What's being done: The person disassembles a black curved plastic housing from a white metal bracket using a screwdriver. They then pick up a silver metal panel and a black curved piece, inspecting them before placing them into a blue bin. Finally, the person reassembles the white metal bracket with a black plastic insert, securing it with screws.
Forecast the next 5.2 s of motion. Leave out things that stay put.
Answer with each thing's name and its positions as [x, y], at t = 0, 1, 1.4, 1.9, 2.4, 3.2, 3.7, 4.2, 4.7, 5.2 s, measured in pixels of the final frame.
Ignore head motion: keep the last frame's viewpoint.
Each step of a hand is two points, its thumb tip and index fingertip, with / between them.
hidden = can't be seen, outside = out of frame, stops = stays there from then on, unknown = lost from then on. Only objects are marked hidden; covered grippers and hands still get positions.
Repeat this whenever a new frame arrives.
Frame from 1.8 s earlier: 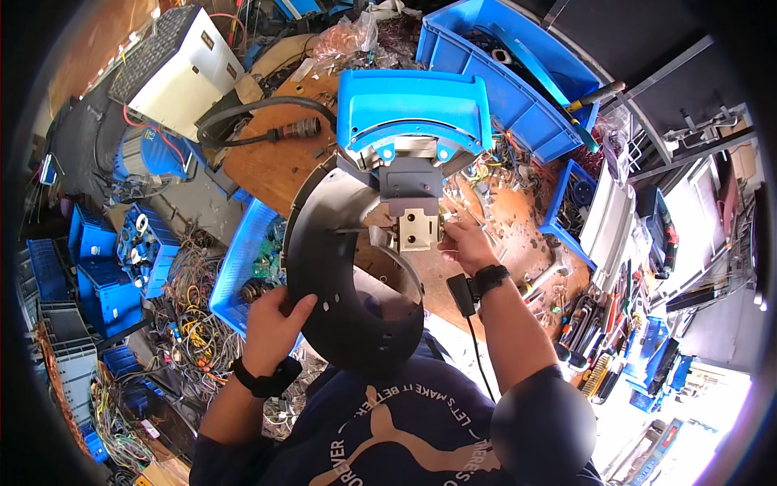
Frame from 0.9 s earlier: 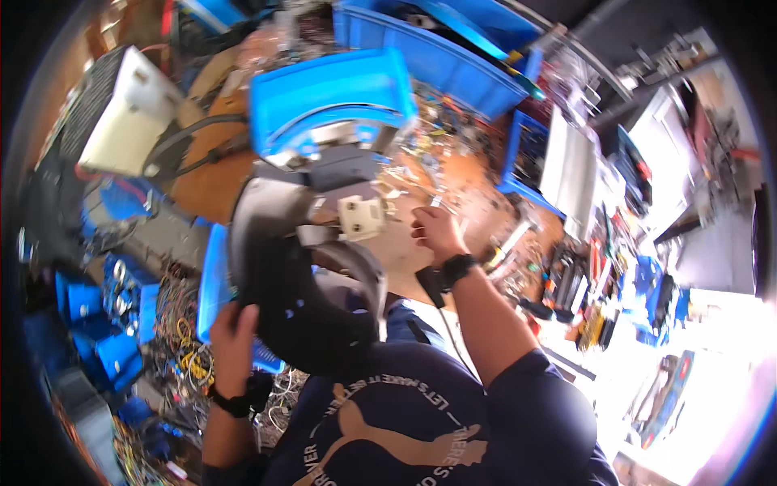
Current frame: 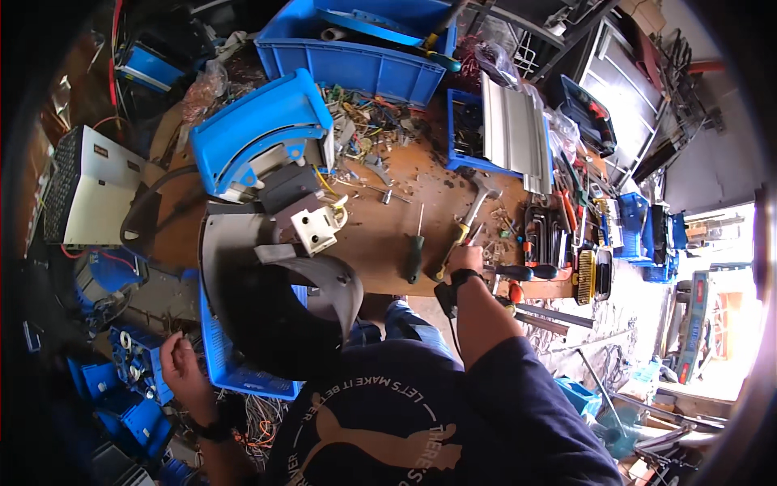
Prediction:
red-handled needle-nose pliers: [474, 238] [416, 174] [411, 163] [385, 191] [377, 204] [377, 212] [370, 211] [362, 214] [356, 213] [355, 217]
left hand: [183, 343]/[180, 336] [377, 260]/[364, 237] [389, 243]/[374, 258] [189, 300]/[181, 286] [230, 326]/[203, 318] [237, 327]/[204, 324] [240, 324]/[208, 318] stops
right hand: [460, 244]/[464, 253] [441, 201]/[445, 232] [404, 202]/[375, 208] [408, 202]/[418, 192] [379, 213]/[393, 219] [378, 216]/[393, 232] [382, 226]/[393, 232] [370, 228]/[377, 222] [363, 227]/[374, 223] [361, 234]/[376, 228]

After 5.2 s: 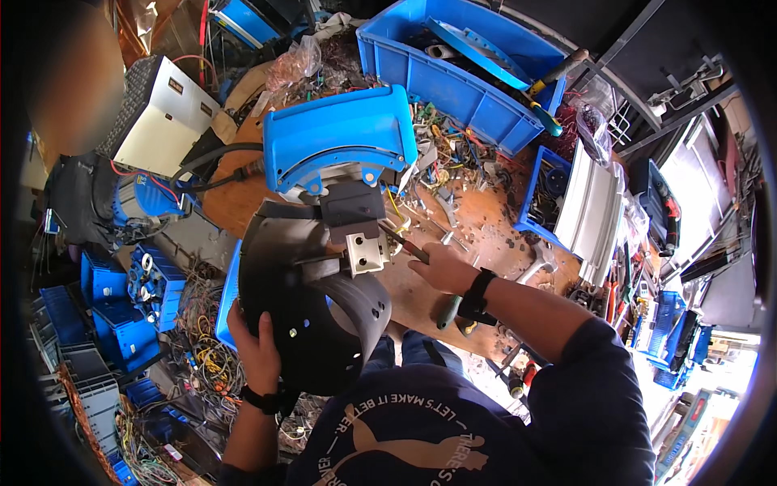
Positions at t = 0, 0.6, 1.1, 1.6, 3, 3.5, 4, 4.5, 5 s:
red-handled needle-nose pliers: [410, 248] [409, 247] [410, 245] [410, 244] [401, 242] [402, 240] [399, 242] [455, 232] [488, 226]
right hand: [411, 267]/[426, 265] [411, 269]/[423, 264] [420, 250]/[426, 235] [422, 246]/[416, 235] [423, 239]/[427, 224] [422, 235]/[418, 224] [416, 236]/[419, 227] [477, 241]/[480, 240] [501, 238]/[501, 232]

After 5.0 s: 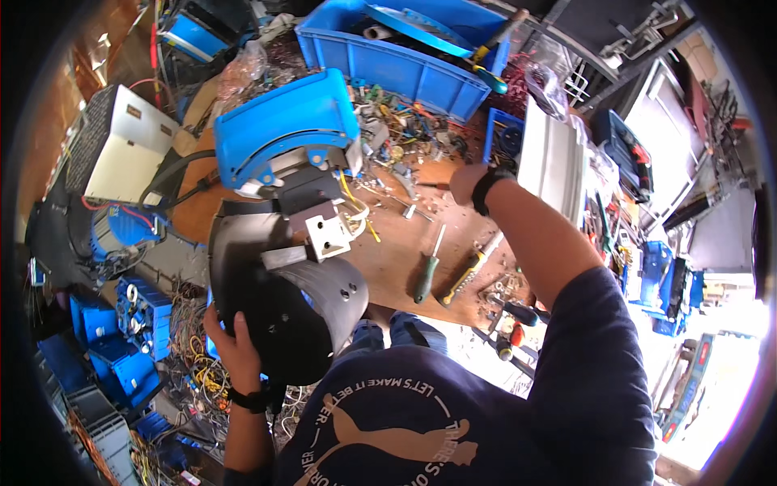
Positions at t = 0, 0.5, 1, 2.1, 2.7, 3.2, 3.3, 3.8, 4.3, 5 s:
red-handled needle-nose pliers: [439, 186] [499, 214] [508, 259] stops
metal T-handle socket wrench: [410, 210] [410, 210] [410, 210] [393, 205] [371, 210] [375, 219] [374, 221] [368, 221] stops
left hand: [237, 315]/[213, 303] [228, 314]/[209, 294] [210, 330]/[209, 315] [225, 335]/[213, 317] [240, 287]/[213, 265] [215, 284]/[204, 267] [230, 261]/[232, 255] [203, 277]/[192, 270] [240, 264]/[218, 240] [230, 261]/[222, 262]
right hand: [463, 202]/[463, 197] [499, 224]/[503, 228] [496, 255]/[503, 266] [410, 209]/[413, 207] [381, 212]/[386, 218] [378, 212]/[380, 223] [376, 211]/[380, 223] [370, 210]/[377, 226] [366, 209]/[369, 221] [366, 228]/[372, 230]

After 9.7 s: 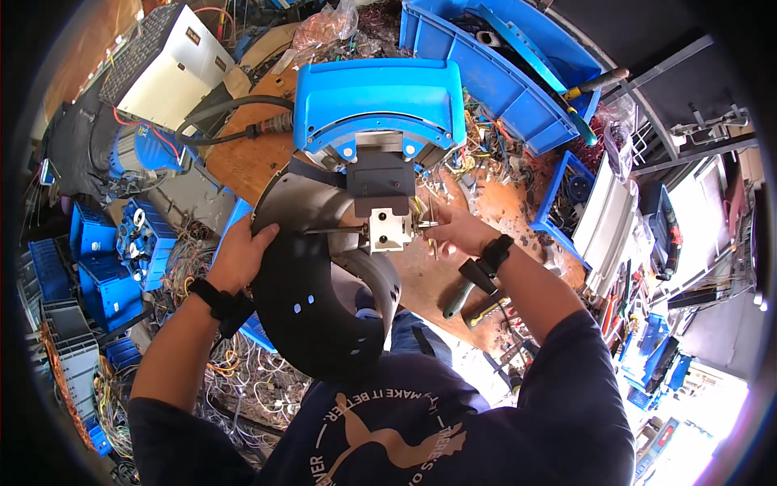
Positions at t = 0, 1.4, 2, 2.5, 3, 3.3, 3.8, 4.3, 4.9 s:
metal T-handle socket wrench: [430, 226] [427, 227] [431, 223] [449, 224] [486, 217] [505, 216] [488, 275] [530, 283] [490, 293]
small metal socket piece: hidden hidden hidden hidden hidden hidden [465, 243] [402, 243] [469, 278]
left hand: [274, 227]/[270, 215] [273, 227]/[270, 213] [275, 225]/[270, 218] [274, 228]/[269, 215] [273, 225]/[273, 212] [273, 196]/[263, 162] [473, 273]/[475, 234] [421, 261]/[419, 232] [474, 293]/[472, 272]
right hand: [427, 229]/[422, 226] [434, 214]/[427, 221] [435, 228]/[429, 226] [452, 228]/[447, 229] [489, 206]/[484, 203] [513, 204]/[503, 197] [489, 256]/[475, 249] [519, 261]/[506, 254] [473, 317]/[483, 284]

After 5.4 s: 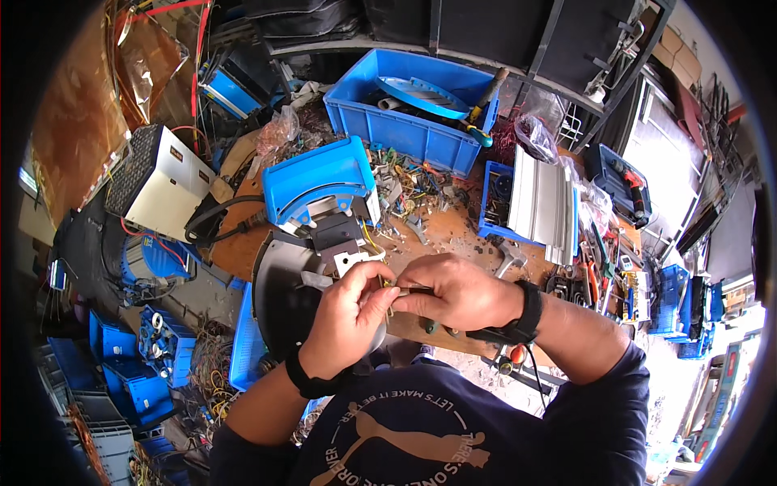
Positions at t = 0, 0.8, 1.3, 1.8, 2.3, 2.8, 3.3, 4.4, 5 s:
metal T-handle socket wrench: [407, 290] [402, 271] [391, 265] [401, 241] [394, 250] [377, 267] [396, 293] [531, 355] [521, 338]
small metal socket piece: [390, 286] [380, 265] [377, 268] [394, 277] [394, 282] [386, 290] [393, 307] [516, 358] [505, 344]
left hand: [394, 289]/[388, 278] [387, 270]/[391, 258] [365, 246]/[386, 247] [374, 255]/[400, 260] [380, 257]/[404, 259] [376, 260]/[397, 261] [380, 283]/[402, 288] [515, 332]/[516, 328] [500, 322]/[504, 317]
right hand: [400, 308]/[405, 293] [400, 289]/[408, 289] [407, 260]/[416, 262] [404, 244]/[397, 237] [404, 258]/[386, 234] [386, 265]/[367, 235] [397, 296]/[383, 269] [533, 362]/[539, 337] [524, 346]/[530, 335]

